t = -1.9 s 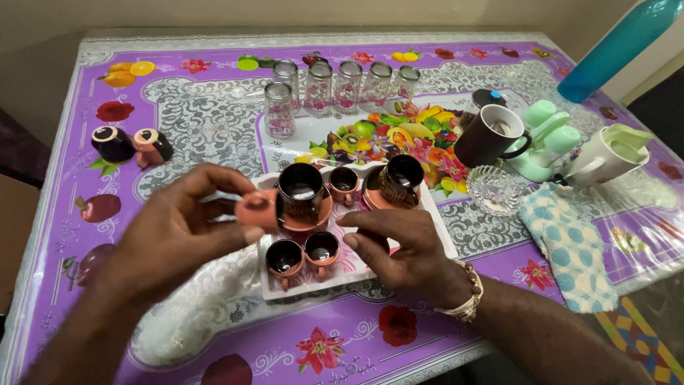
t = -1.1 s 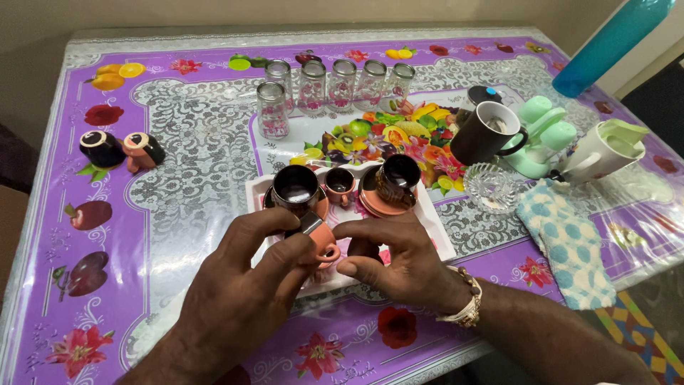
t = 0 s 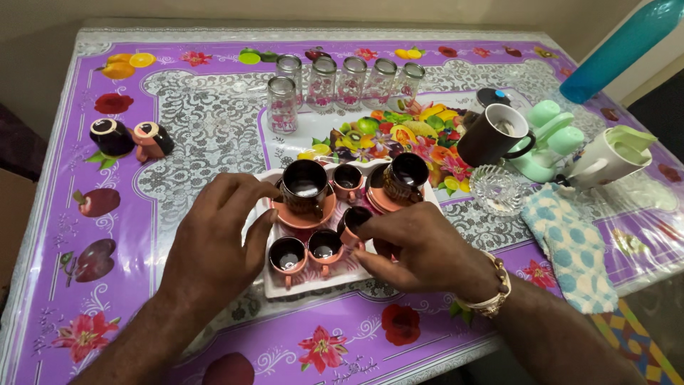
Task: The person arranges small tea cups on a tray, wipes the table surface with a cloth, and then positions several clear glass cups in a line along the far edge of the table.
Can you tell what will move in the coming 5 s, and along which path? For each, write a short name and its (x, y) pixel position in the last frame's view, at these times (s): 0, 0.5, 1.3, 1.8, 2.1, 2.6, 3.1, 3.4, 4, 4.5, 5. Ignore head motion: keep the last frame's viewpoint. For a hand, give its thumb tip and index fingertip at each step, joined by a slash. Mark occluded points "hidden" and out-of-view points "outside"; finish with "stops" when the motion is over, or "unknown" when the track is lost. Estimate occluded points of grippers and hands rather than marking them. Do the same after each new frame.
small pink and black tea cup: (355, 227) (355, 235) (354, 240) stops
left hand: (272, 219)/(273, 191) (303, 271)/(308, 242) (299, 272)/(303, 241) (299, 276)/(305, 243) (280, 295)/(293, 239) (286, 290)/(293, 233) (285, 291)/(293, 234) (287, 292)/(292, 237) (288, 295)/(294, 234) (289, 295)/(291, 237) (273, 289)/(279, 235)
right hand: (358, 256)/(359, 242) (359, 267)/(364, 253) (359, 229)/(361, 213) (361, 234)/(356, 225) (353, 236)/(355, 210) (334, 270)/(322, 223) (329, 274)/(322, 226) (328, 274)/(320, 227) (347, 257)/(345, 224) (346, 259)/(339, 225) (341, 264)/(326, 224)

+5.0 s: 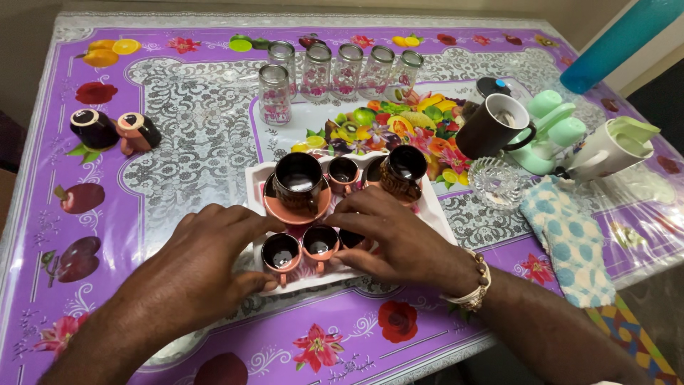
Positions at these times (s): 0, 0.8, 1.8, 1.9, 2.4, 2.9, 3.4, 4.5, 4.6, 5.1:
left hand: (269, 287)/(275, 231) (273, 281)/(278, 231) (275, 285)/(279, 233) (275, 287)/(277, 234) (275, 282)/(279, 224) (276, 282)/(276, 227) (279, 283)/(277, 230) (251, 254)/(250, 201) (214, 223)/(204, 178) (117, 163)/(90, 130)
right hand: (339, 261)/(324, 220) (343, 261)/(322, 220) (339, 264)/(320, 224) (338, 265)/(321, 223) (354, 260)/(344, 219) (347, 263)/(341, 218) (329, 272)/(320, 224) (349, 227)/(344, 202) (349, 225)/(343, 204) (348, 224)/(344, 211)

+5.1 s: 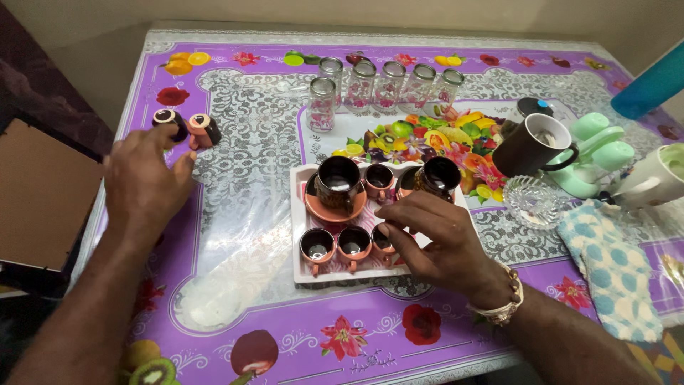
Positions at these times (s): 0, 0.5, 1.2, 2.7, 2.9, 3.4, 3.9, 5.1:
small pink and black tea cup: (203, 130) (203, 130) (213, 135) (439, 216) (442, 230) (430, 235) (421, 239) (419, 242)
left hand: (190, 159)/(173, 130) (201, 169)/(184, 148) (205, 145)/(192, 151) (325, 221)/(313, 171) (294, 207)/(282, 169) (295, 221)/(285, 189) (296, 225)/(289, 200) (253, 198)/(249, 182)
right hand: (384, 230)/(381, 217) (379, 250)/(374, 233) (377, 251)/(373, 238) (429, 242)/(451, 223) (442, 251)/(450, 233) (426, 252)/(435, 242) (413, 260)/(421, 239) (425, 218)/(432, 205)

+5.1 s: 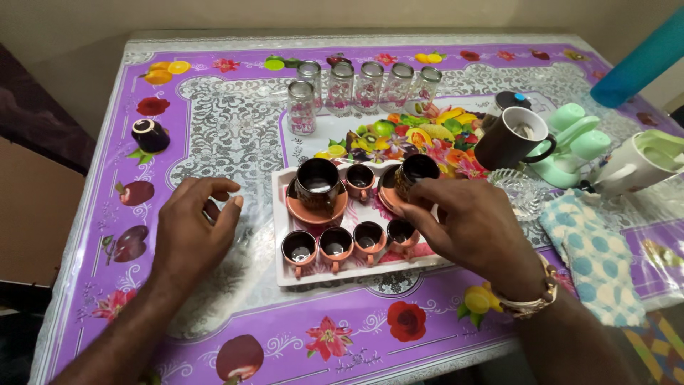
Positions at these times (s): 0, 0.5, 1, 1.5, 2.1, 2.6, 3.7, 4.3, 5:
small pink and black tea cup: (150, 135) (150, 135) (161, 131) (277, 183) (369, 250) (412, 242) (447, 228) stops
left hand: (237, 202)/(232, 187) (169, 150)/(156, 109) (164, 145)/(164, 117) (245, 163)/(277, 174) (338, 242)/(362, 242) (342, 255)/(354, 222) (287, 242)/(279, 230) (281, 235)/(274, 223) (284, 234)/(275, 227)
right hand: (405, 212)/(412, 199) (373, 221)/(379, 211) (367, 234)/(370, 228) (366, 255)/(366, 212) (372, 313)/(360, 260) (420, 284)/(399, 226) (448, 263)/(438, 235) (437, 206)/(445, 132) (427, 197)/(426, 138)

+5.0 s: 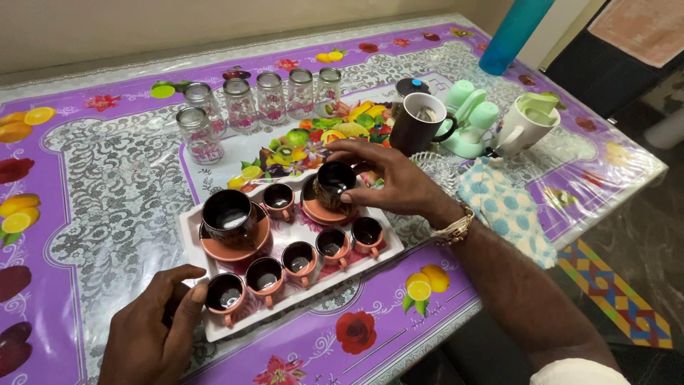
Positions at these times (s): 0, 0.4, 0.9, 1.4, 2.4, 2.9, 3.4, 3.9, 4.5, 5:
white serving tray with pink pattern: (290, 236) (290, 236) (290, 236) (288, 234) (297, 210) (306, 193) (306, 194) (306, 193) (296, 190) (296, 190)
blue and white dotted cloth: (504, 210) (504, 210) (504, 210) (504, 210) (504, 210) (504, 210) (504, 210) (504, 210) (496, 195) (490, 183)
left hand: (205, 283)/(196, 277) (203, 284)/(195, 275) (204, 284)/(194, 274) (202, 286)/(191, 274) (210, 254)/(205, 266) (217, 230)/(214, 236) (218, 230)/(210, 237) (94, 201)/(68, 176) (71, 210)/(13, 193) (72, 210)/(16, 193)
right hand: (344, 203)/(328, 144) (345, 202)/(327, 144) (347, 199)/(329, 142) (363, 173)/(375, 177) (369, 169)/(378, 181) (385, 160)/(379, 160) (387, 167)/(378, 161) (380, 164)/(377, 155) (439, 166)/(434, 153) (495, 207)/(496, 178)

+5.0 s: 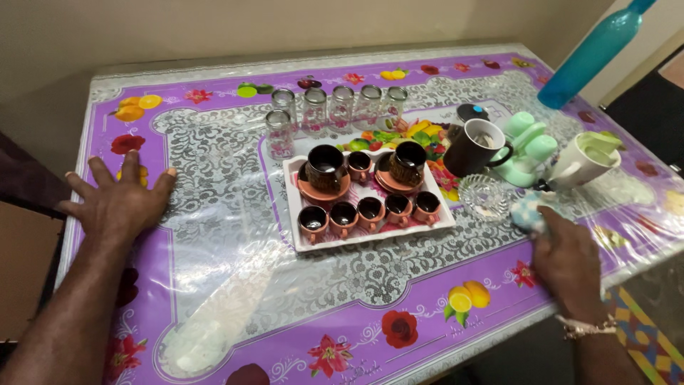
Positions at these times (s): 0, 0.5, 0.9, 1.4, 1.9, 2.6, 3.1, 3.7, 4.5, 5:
blue and white dotted cloth: (535, 215) (315, 225) (199, 305) (170, 364) (113, 348) outside (126, 352) (242, 374) (206, 267) (215, 198)
left hand: (172, 174)/(131, 153) (161, 166)/(123, 147) (154, 218)/(133, 185) (50, 340)/(58, 296) outside/(9, 312) outside outside/(20, 314) (168, 339)/(145, 287) (241, 320)/(252, 280) (253, 217)/(252, 184)
right hand: (538, 238)/(543, 211) (349, 309)/(339, 252) (243, 351)/(210, 320) outside (108, 365)/(72, 352) outside outside outside (264, 358)/(237, 342) (257, 361)/(249, 351)

